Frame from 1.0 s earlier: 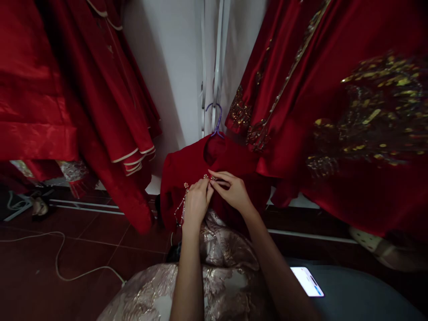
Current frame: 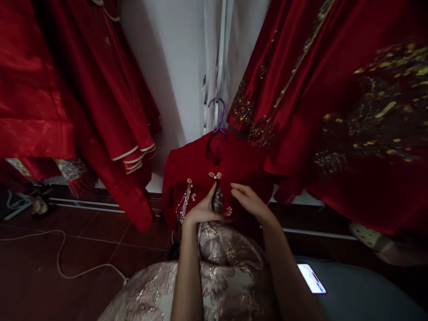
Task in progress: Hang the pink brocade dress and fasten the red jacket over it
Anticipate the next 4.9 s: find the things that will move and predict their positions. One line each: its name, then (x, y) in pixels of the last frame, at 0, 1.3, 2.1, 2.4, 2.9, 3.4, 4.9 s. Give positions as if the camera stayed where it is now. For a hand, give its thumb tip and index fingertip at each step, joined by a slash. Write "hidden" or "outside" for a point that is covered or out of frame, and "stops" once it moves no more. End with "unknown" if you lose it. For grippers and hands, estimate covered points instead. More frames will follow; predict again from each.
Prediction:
left hand: (229, 220)/(222, 184) (200, 190)/(201, 190) (196, 191)/(192, 184) (195, 189)/(194, 185) (195, 188)/(194, 182) (194, 188)/(193, 185) (180, 206)/(181, 201)
right hand: (230, 191)/(227, 197) (202, 199)/(208, 190) (210, 197)/(216, 188) (204, 193)/(207, 184) (198, 185)/(197, 181) (200, 185)/(197, 182) (223, 193)/(228, 193)

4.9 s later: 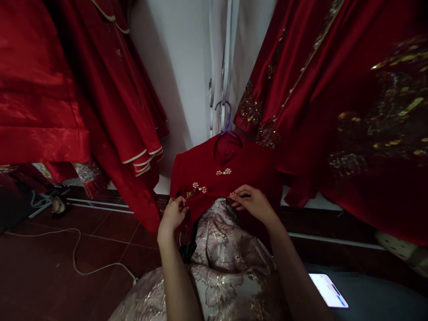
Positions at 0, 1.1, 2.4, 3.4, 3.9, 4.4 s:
left hand: (187, 208)/(188, 203) (210, 205)/(210, 206) (202, 203)/(202, 204) (217, 208)/(215, 205) (216, 201)/(213, 201) (198, 187)/(200, 189)
right hand: (230, 196)/(235, 195) (214, 201)/(215, 198) (231, 192)/(229, 191) (220, 206)/(219, 203) (221, 204)/(220, 203) (227, 214)/(223, 215)

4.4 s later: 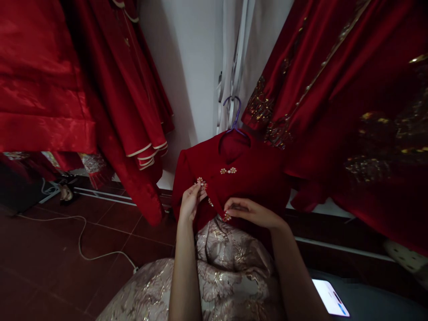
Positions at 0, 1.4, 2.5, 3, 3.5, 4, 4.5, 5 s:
red jacket with flower clasps: (228, 180) (238, 179) (237, 160) (240, 154) (186, 207) stops
pink brocade dress: (224, 267) (224, 267) (224, 267) (224, 267) (237, 247) (238, 246) (231, 251) (232, 253)
left hand: (201, 184)/(204, 187) (233, 175)/(230, 171) (201, 163)/(202, 146) (180, 155)/(184, 152) (183, 193)/(183, 188) (199, 152)/(197, 159) (205, 171)/(206, 171) (232, 189)/(235, 187)
right hand: (229, 214)/(226, 214) (238, 225)/(234, 225) (237, 152)/(257, 153) unknown

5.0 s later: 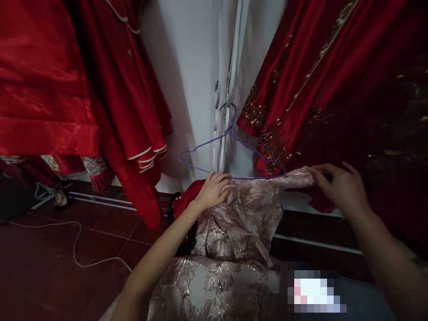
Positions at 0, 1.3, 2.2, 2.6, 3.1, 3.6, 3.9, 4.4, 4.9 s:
red jacket with flower clasps: (187, 198) (187, 198) (187, 198) (192, 194) (200, 188) (208, 188) (208, 174) (195, 168) (218, 149)
left hand: (230, 190)/(232, 188) (179, 173)/(180, 173) (192, 155)/(195, 154) unknown
right hand: (310, 173)/(309, 171) (273, 147)/(272, 147) (268, 152)/(268, 152) (267, 151)/(267, 152) (270, 154)/(269, 154) (232, 156)/(232, 161) (223, 156)/(217, 161) (221, 164)/(219, 160) (256, 148)/(254, 142)

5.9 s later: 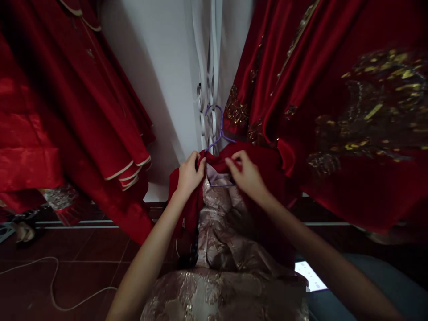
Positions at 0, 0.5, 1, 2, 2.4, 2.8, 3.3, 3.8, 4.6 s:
red jacket with flower clasps: (227, 165) (224, 167) (221, 178) (221, 183) (221, 181) (221, 181) (220, 180) (221, 182) (223, 183)
left hand: (205, 160)/(201, 162) (212, 168)/(209, 170) (222, 189)/(220, 179) (219, 191)/(218, 188) (222, 193)/(221, 189) (221, 193)/(222, 189) (220, 193)/(223, 191) (224, 201)/(223, 186) (231, 211)/(229, 208)
right hand: (230, 161)/(235, 161) (232, 180)/(234, 176) (227, 188)/(230, 182) (226, 189)/(223, 184) (228, 189)/(224, 185) (227, 190)/(223, 183) (226, 190)/(221, 181) (236, 201)/(234, 188) (242, 203)/(245, 205)

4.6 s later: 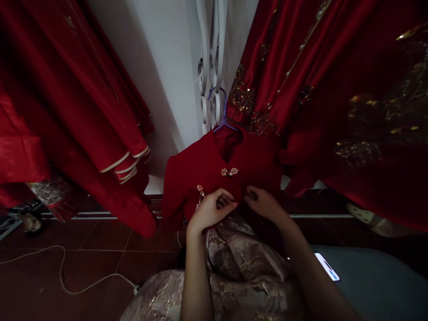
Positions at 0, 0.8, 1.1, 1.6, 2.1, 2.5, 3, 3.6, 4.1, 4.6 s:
left hand: (234, 207)/(233, 203) (238, 218)/(234, 217) (211, 195)/(208, 193) (215, 199)/(216, 192) (197, 193)/(198, 186) (198, 192)/(201, 185) (201, 192)/(201, 186) (197, 194)/(197, 189) (205, 209)/(201, 192) (200, 208)/(198, 203)
right hand: (246, 197)/(249, 199) (244, 206)/(239, 205) (240, 202)/(236, 194) (214, 206)/(221, 197) (220, 202)/(220, 200) (211, 193)/(212, 189) (208, 188)/(207, 185) (217, 191)/(210, 187) (227, 216)/(224, 213) (226, 221)/(230, 215)

